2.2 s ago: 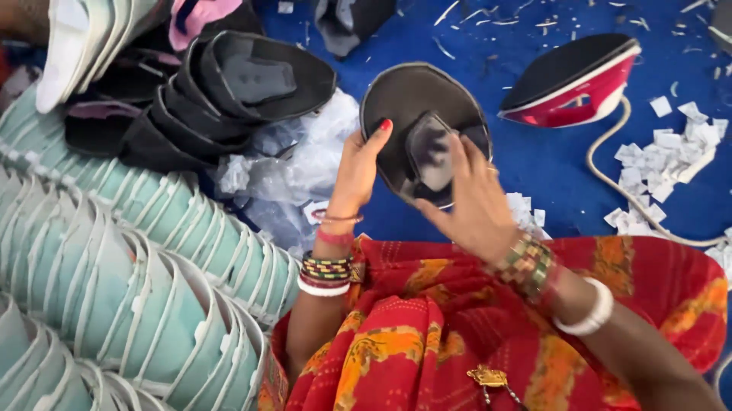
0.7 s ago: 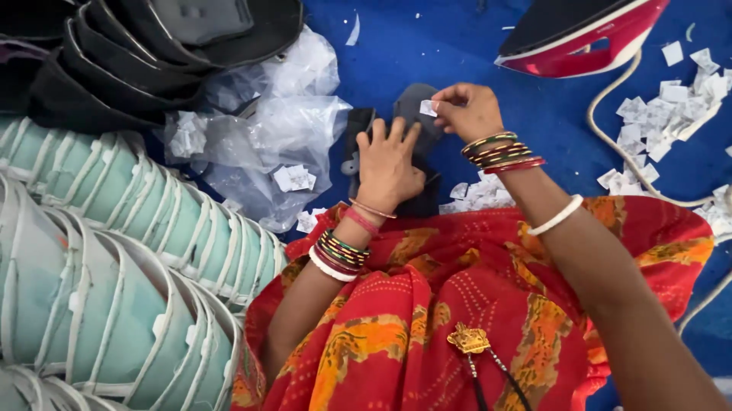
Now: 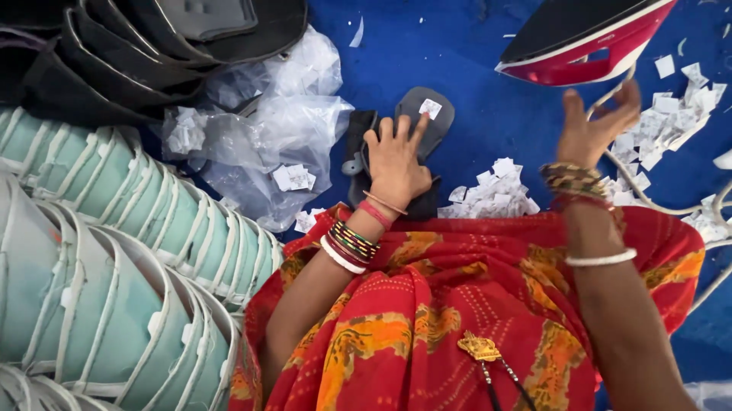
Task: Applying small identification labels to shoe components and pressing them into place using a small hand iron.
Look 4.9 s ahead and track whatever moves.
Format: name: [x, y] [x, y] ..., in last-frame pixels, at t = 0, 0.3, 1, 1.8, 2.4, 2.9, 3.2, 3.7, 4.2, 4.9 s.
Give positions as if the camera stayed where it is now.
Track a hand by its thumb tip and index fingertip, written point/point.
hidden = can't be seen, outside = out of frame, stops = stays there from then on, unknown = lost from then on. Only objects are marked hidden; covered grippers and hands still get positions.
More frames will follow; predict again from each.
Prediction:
red and white iron: [589, 41] [538, 56] [452, 71] [461, 113] [540, 15] [609, 37] stops
black shoe upper with grey tongue: [403, 158] [403, 156] [399, 158] [398, 168] [405, 161] [410, 167] [456, 101] hidden hidden hidden
black shoe upper with grey tongue: [226, 25] [226, 25] [226, 25] [226, 25] [226, 25] [226, 25] [226, 25] [311, 39] [387, 176] [430, 156]
left hand: [420, 166]/[427, 113] [418, 167]/[424, 116] [414, 170]/[414, 135] [409, 167]/[409, 148] [406, 164]/[404, 144] [400, 96]/[400, 101] [272, 62]/[218, 46] [225, 19]/outside [352, 103]/[341, 91] [449, 162]/[454, 129]
right hand: [570, 96]/[631, 80] [531, 55]/[545, 43] [417, 73]/[444, 48] [429, 111]/[463, 84] outside [556, 124]/[538, 127] [548, 123]/[533, 107] [516, 159]/[547, 99] [394, 167]/[398, 171] [505, 176]/[519, 162]

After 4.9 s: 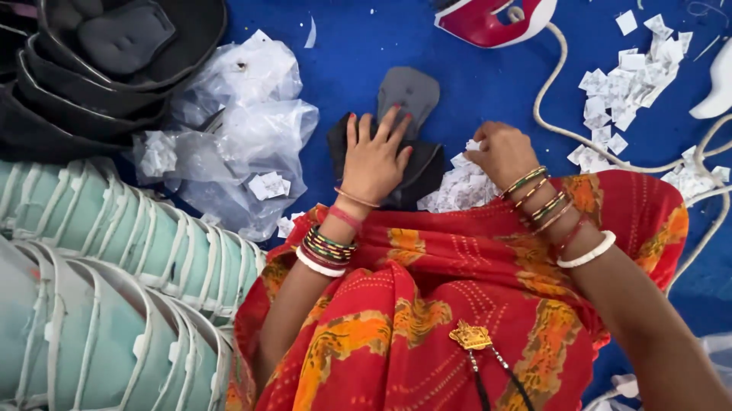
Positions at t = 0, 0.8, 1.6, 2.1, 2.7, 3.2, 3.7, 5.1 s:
red and white iron: [494, 19] [494, 19] [473, 13] [417, 62] [399, 68] [415, 81] hidden outside
black shoe upper with grey tongue: [135, 37] [135, 37] [135, 37] [135, 37] [135, 37] [135, 37] [135, 37] [119, 30]
small white label: [472, 146] [407, 91] [399, 89] [393, 93] [393, 93] [393, 93] [393, 93] hidden
left hand: [408, 150]/[408, 117] [413, 155]/[406, 118] [415, 153]/[397, 92] [415, 152]/[397, 102] [412, 150]/[395, 126] [411, 151]/[394, 127] [415, 169]/[387, 133] [211, 52]/[181, 26]
right hand: [468, 156]/[480, 141] [415, 92]/[416, 91] [517, 30]/[554, 3] [399, 72]/[431, 42] [368, 79]/[399, 53] [384, 86]/[420, 58] unknown

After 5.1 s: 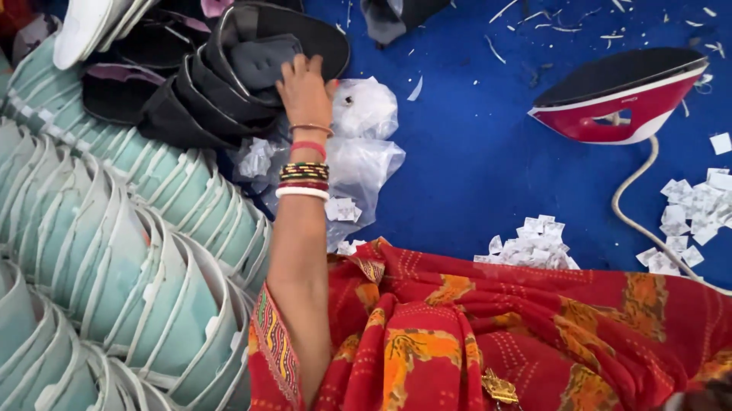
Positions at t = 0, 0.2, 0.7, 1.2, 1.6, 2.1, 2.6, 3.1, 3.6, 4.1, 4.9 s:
red and white iron: [620, 97] [620, 97] [620, 97] [620, 97] [620, 97] [620, 97] [620, 97] [620, 97] [528, 148] [505, 146] [502, 149]
black shoe upper with grey tongue: [280, 55] [285, 53] [369, 109] [468, 233] [462, 206] [459, 203] [454, 204] stops
small white label: hidden hidden hidden hidden hidden [504, 191] [478, 162] [481, 168] [482, 165] hidden hidden
left hand: [333, 84]/[319, 60] [317, 87]/[321, 60] [308, 78]/[314, 79] [489, 206]/[487, 200] [464, 216]/[471, 189] [463, 212]/[468, 187] [465, 214]/[478, 167] [464, 214]/[476, 168] [470, 217]/[476, 171] [465, 208]/[460, 195] [467, 207]/[458, 197]

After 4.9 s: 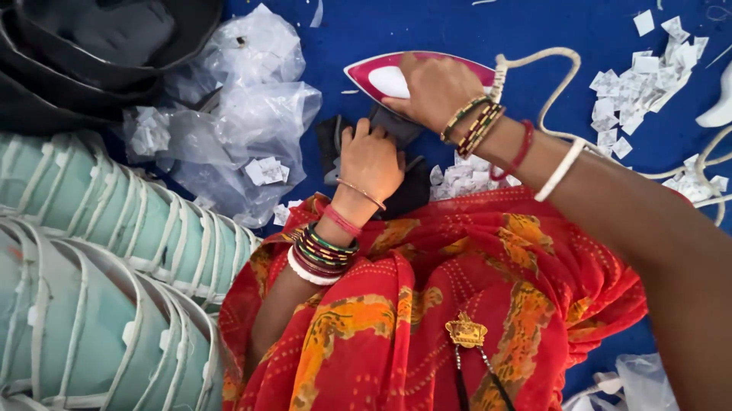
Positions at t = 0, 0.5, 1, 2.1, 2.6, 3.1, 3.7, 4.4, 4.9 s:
red and white iron: [417, 82] [473, 4] [530, 16] stops
black shoe upper with grey tongue: [377, 162] [384, 156] [391, 172] hidden hidden hidden hidden hidden hidden
black shoe upper with grey tongue: [124, 29] [124, 29] [124, 29] outside [417, 168] [410, 137] stops
left hand: [400, 154]/[389, 146] [393, 177]/[386, 136] [393, 147]/[382, 136] [49, 49]/[40, 21] [393, 98]/[413, 108] [414, 161]/[419, 146] stops
right hand: [385, 99]/[411, 67] outside [563, 79]/[558, 64] outside [392, 175]/[368, 150] [519, 124]/[517, 99] [723, 252]/outside [725, 193]/[731, 184] outside

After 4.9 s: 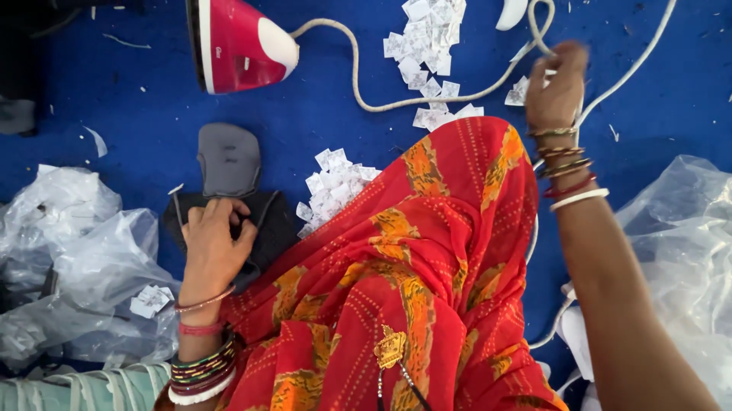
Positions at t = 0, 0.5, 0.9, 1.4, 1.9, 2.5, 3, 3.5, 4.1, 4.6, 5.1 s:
small white label: hidden hidden hidden hidden hidden hidden hidden hidden hidden [305, 168] [248, 175]
bunch of small white labels: [523, 91] [523, 91] [538, 88] [556, 88] [581, 161] [571, 188] [567, 180] hidden hidden hidden hidden
left hand: [250, 225]/[246, 212] [248, 225]/[246, 212] [250, 223]/[248, 212] [251, 221]/[249, 211] [251, 220]/[249, 211] [250, 218]/[248, 209] [251, 219]/[245, 208] [218, 244]/[152, 176] [89, 223]/[120, 175] [121, 217]/[148, 175] [223, 218]/[202, 190]
right hand: [548, 61]/[562, 49] [516, 47]/[524, 43] [533, 95]/[548, 85] [538, 70]/[548, 61] [575, 150]/[580, 144] [564, 176]/[571, 173] [546, 162]/[555, 159] [314, 155]/[308, 144] [309, 161]/[296, 150] [323, 159]/[322, 155] [266, 167]/[265, 163]

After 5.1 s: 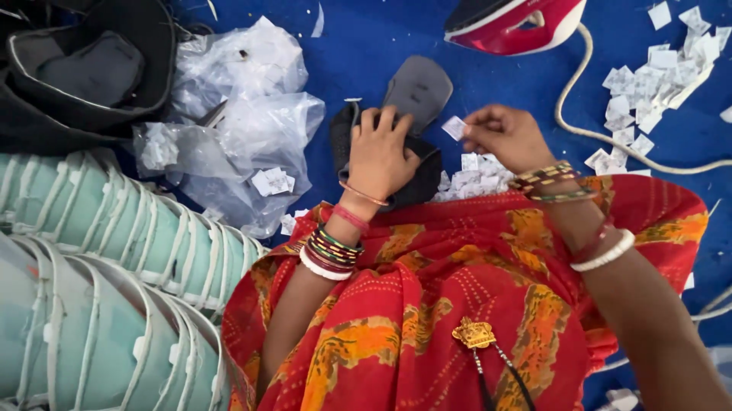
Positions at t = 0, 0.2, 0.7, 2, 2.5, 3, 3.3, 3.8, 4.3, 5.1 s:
red and white iron: [517, 25] [517, 25] [517, 25] [517, 25] [489, 37] [456, 58] [433, 20] [420, 49] [424, 48] [553, 13]
black shoe upper with grey tongue: [395, 137] [390, 139] [388, 148] [388, 141] [386, 143] [386, 146] [382, 136] [380, 146] [383, 152] [389, 156]
small white label: [454, 128] [427, 104] [388, 88] [392, 87] [392, 90] [394, 92] [402, 94] stops
left hand: [406, 151]/[409, 117] [407, 155]/[408, 113] [408, 158]/[411, 94] [410, 157]/[407, 91] [415, 159]/[409, 90] [418, 161]/[413, 93] [412, 153]/[403, 115] [407, 153]/[401, 124] [393, 167]/[383, 125] [376, 153]/[361, 83]
right hand: [467, 130]/[465, 126] [440, 100]/[439, 97] [413, 81]/[405, 77] [525, 70]/[573, 32] [490, 9]/outside [414, 67]/[451, 32] [394, 32]/outside [382, 59]/[413, 30] [389, 57]/[426, 29] outside/[579, 7]

